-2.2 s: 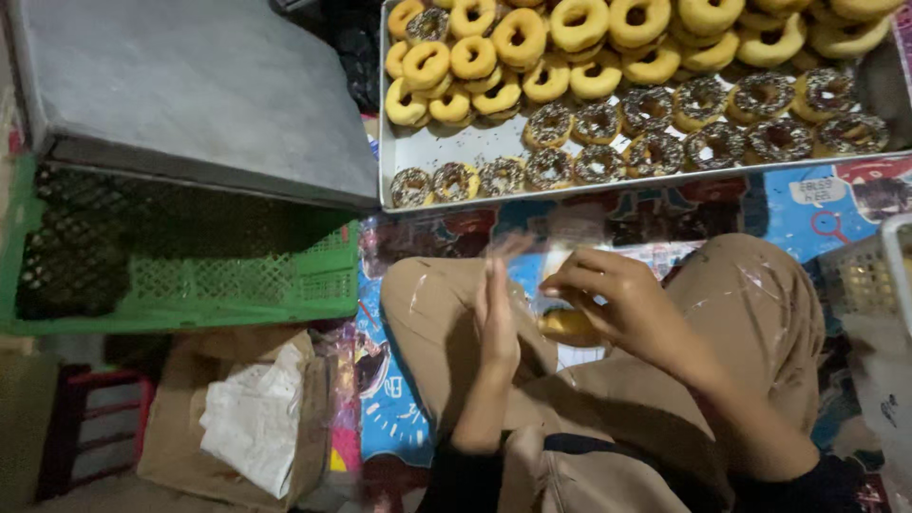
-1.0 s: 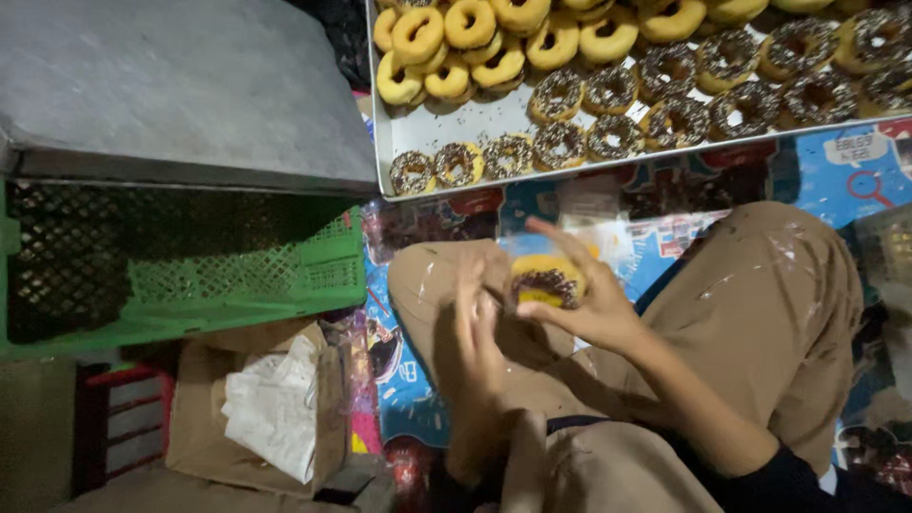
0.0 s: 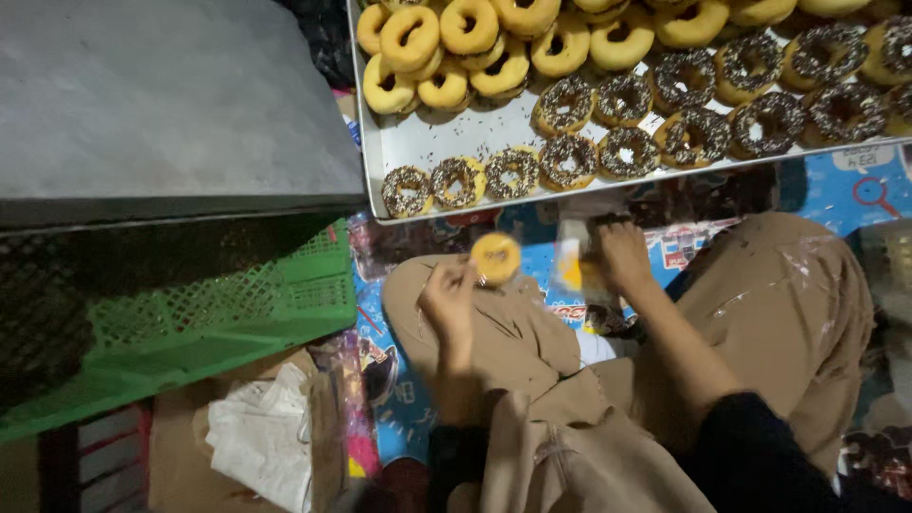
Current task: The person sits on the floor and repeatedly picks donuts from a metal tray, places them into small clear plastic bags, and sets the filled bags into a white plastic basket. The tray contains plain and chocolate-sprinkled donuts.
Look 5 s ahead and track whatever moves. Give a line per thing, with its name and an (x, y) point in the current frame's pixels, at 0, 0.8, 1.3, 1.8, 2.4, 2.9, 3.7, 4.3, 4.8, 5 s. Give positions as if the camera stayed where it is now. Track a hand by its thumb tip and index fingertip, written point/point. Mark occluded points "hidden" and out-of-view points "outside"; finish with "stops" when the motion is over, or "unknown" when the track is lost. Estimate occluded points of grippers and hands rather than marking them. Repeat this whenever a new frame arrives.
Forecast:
chocolate-sprinkled donut: (494, 258) (519, 258) (540, 258) (540, 258) (540, 258) (540, 258) (540, 258) (540, 258) hidden hidden
chocolate-sprinkled donut: (564, 105) (564, 105) (561, 102) (521, 305) (604, 392) (639, 413) (573, 363) (480, 320) (529, 239) (538, 239)
clear plastic bag with yellow logo: (492, 262) (518, 260) (540, 258) (540, 258) (540, 258) (540, 258) (540, 258) (540, 258) hidden hidden
clear plastic bag with yellow logo: hidden (597, 241) (448, 268) (509, 285) (548, 326) (617, 386) (566, 345) (483, 326) (527, 241) (537, 239)
stack of clear plastic bags: (581, 259) (584, 278) (594, 260) (594, 260) (594, 260) (594, 260) (594, 260) (594, 260) (586, 263) (588, 264)
left hand: (471, 265)/(465, 272) (540, 283)/(540, 246) (422, 272)/(435, 256) (463, 274)/(483, 240) (519, 301)/(523, 274) (590, 365)/(597, 351) (535, 306)/(553, 300) (466, 332)/(462, 340) (517, 243)/(502, 245) (534, 250)/(517, 234)
right hand: (584, 255)/(599, 239) (576, 302)/(583, 247) (582, 129)/(579, 79) (540, 316)/(557, 284) (582, 350)/(569, 336) (649, 382)/(632, 354) (561, 359)/(567, 278) (515, 322)/(516, 334) (590, 252)/(593, 253) (599, 255)/(596, 255)

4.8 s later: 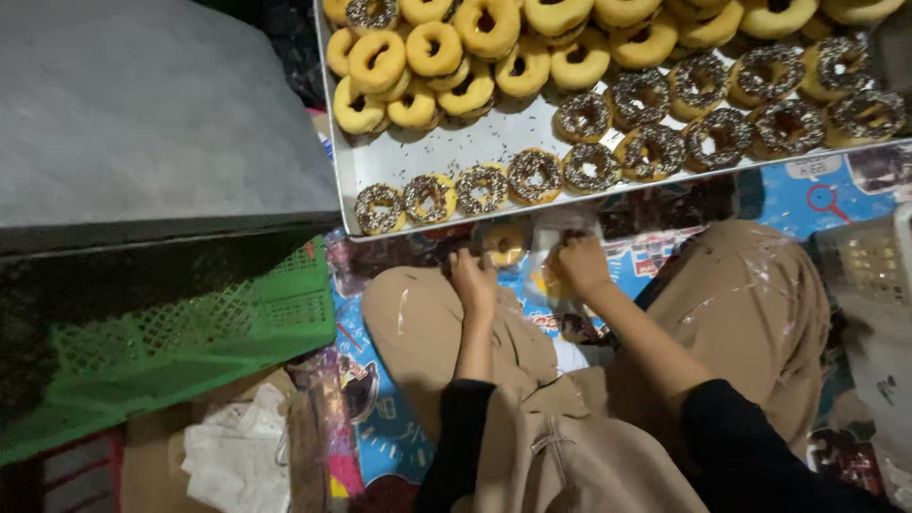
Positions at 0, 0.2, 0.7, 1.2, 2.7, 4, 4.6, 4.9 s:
chocolate-sprinkled donut: (583, 117) (583, 117) (583, 117) (579, 108) (557, 309) (553, 316) (505, 369) (475, 346)
clear plastic bag with yellow logo: hidden hidden (619, 251) (457, 264) (549, 285) (531, 303) (504, 351) (475, 347)
left hand: (491, 249)/(476, 252) (506, 255)/(489, 241) (620, 313)/(623, 282) (418, 259)/(429, 254) (515, 264)/(525, 245) (535, 348)/(505, 296) (473, 315)/(471, 321) (442, 350)/(414, 341)
right hand: (563, 255)/(566, 255) (571, 257)/(568, 257) (605, 292)/(607, 252) (575, 139)/(607, 93) (582, 356)/(566, 354) (537, 343)/(550, 273) (522, 309)/(520, 315) (495, 349)/(501, 354)

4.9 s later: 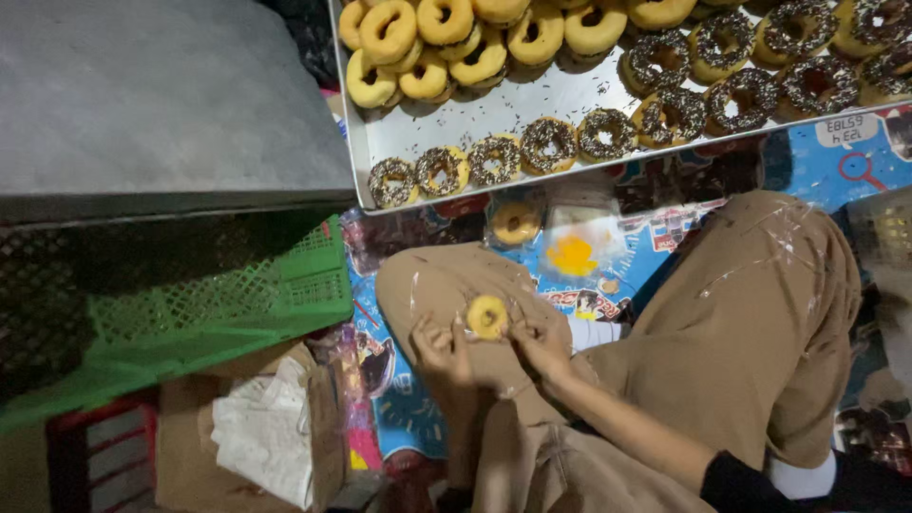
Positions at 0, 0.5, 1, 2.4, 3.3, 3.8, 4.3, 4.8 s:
chocolate-sprinkled donut: (514, 222) (598, 248) (730, 290) hidden hidden hidden hidden hidden
chocolate-sprinkled donut: (487, 316) (516, 234) (725, 268) hidden hidden hidden hidden hidden
chocolate-sprinkled donut: (657, 60) (657, 60) (657, 60) (657, 60) (657, 60) (657, 60) (657, 60) (661, 40)
clear plastic bag with yellow logo: (514, 222) (598, 248) (730, 290) hidden hidden hidden hidden hidden
clear plastic bag with yellow logo: (487, 321) (516, 234) (725, 268) hidden hidden hidden hidden hidden
clear plastic bag with yellow logo: hidden hidden hidden hidden hidden hidden (507, 235) (465, 245)
left hand: (456, 321)/(428, 311) (496, 217)/(499, 236) (698, 316)/(680, 245) (580, 265)/(566, 235) (557, 287)/(558, 279) (643, 263)/(646, 259) (485, 222)/(491, 207) (439, 238)/(444, 223)
right hand: (507, 324)/(513, 329) (503, 229)/(547, 210) (702, 328)/(759, 255) outside (579, 236)/(585, 235) (629, 304)/(619, 282) (565, 275)/(554, 256) (636, 71)/(698, 24)

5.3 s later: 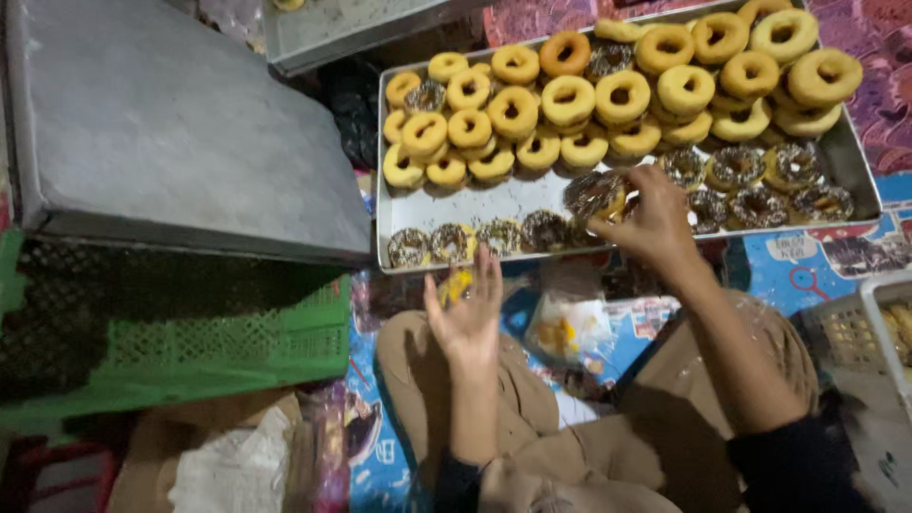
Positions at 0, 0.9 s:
chocolate-sprinkled donut: (596, 197) (529, 299)
clear plastic bag with yellow logo: (462, 291) (525, 300)
left hand: (428, 281)/(452, 260) (528, 307)/(542, 266)
right hand: (589, 224)/(617, 168) (560, 356)/(567, 307)

